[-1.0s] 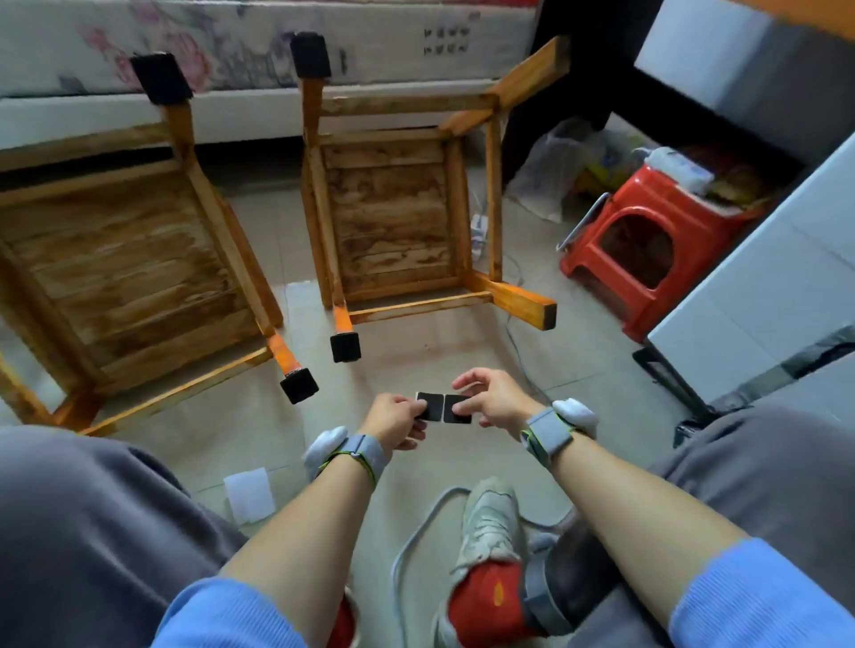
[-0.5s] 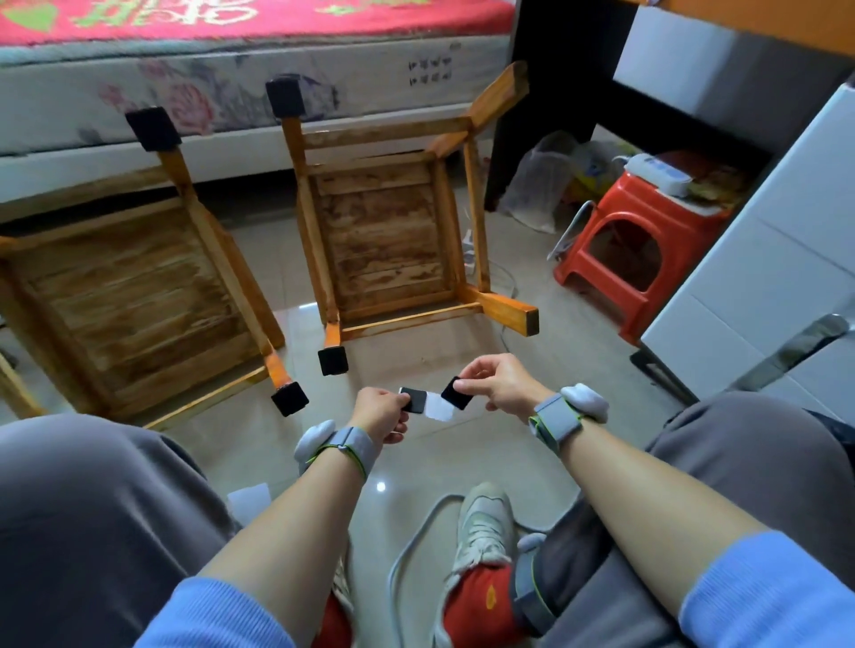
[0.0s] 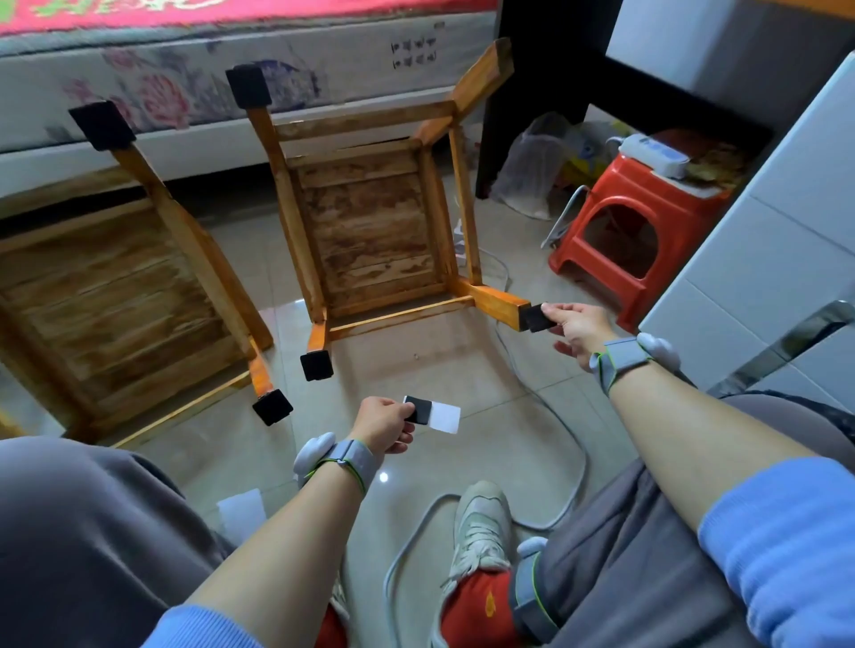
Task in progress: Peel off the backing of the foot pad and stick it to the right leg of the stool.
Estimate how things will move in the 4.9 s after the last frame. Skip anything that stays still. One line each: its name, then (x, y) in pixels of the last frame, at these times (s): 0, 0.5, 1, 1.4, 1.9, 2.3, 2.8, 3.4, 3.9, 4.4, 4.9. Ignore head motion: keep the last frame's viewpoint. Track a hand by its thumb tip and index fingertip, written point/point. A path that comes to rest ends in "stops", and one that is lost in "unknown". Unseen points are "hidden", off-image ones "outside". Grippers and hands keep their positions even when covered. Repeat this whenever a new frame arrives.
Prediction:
black square foot pad: (418, 410) (413, 419) (414, 419) (410, 421) (411, 412) (407, 403) (410, 390) (435, 407) (427, 365) (452, 193) (507, 63)
white backing paper strip: (437, 415) (432, 422) (433, 423) (428, 425) (430, 412) (427, 402) (423, 377) (414, 392) (410, 351) (416, 222) (437, 208)
left hand: (409, 409)/(411, 416) (405, 415)/(405, 424) (406, 415)/(407, 424) (403, 415)/(404, 425) (404, 413)/(404, 417) (394, 392)/(398, 392) (396, 393)/(395, 392) (394, 366)/(397, 385) (392, 331)/(392, 346) (386, 196)/(387, 213) (414, 177)/(416, 193)
right hand: (539, 305)/(547, 313) (529, 305)/(538, 311) (530, 306)/(535, 308) (520, 316)/(529, 316) (525, 322)/(530, 329) (483, 345)/(488, 359) (427, 387)/(438, 388) (438, 395)/(433, 395) (430, 353)/(427, 347) (465, 172)/(461, 172) (510, 31)/(515, 41)

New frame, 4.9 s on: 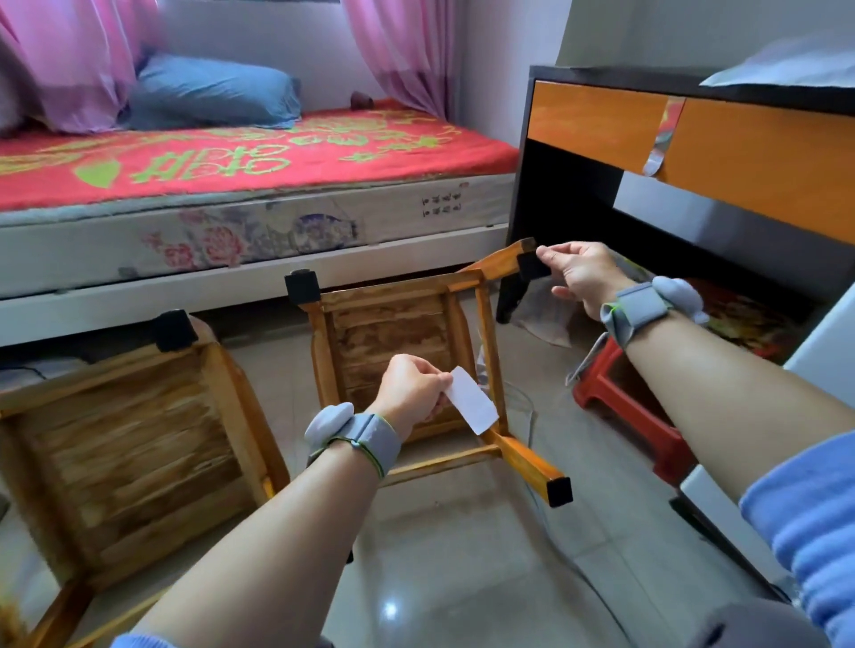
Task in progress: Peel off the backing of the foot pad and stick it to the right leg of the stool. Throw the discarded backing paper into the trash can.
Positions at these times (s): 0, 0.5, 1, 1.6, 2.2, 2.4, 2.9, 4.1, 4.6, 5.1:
white backing paper strip: (470, 399) (461, 401) (463, 402) (446, 404) (323, 526) (256, 638) outside outside outside (480, 620)
flat white backing paper: outside outside outside outside outside outside outside outside outside (458, 643)
curled white backing paper: outside outside outside outside outside outside outside outside (403, 589) (597, 563)
left hand: (448, 369)/(449, 383) (440, 373)/(440, 385) (443, 374)/(441, 386) (423, 378)/(423, 390) (306, 501)/(309, 505) (246, 603)/(253, 605) outside outside outside (465, 604)/(467, 596)
right hand: (537, 246)/(541, 255) (531, 236)/(538, 243) (525, 243)/(540, 243) (532, 258)/(541, 267) (445, 452)/(455, 456) (404, 545)/(416, 547) outside outside (417, 598)/(427, 618) (613, 586)/(618, 601)

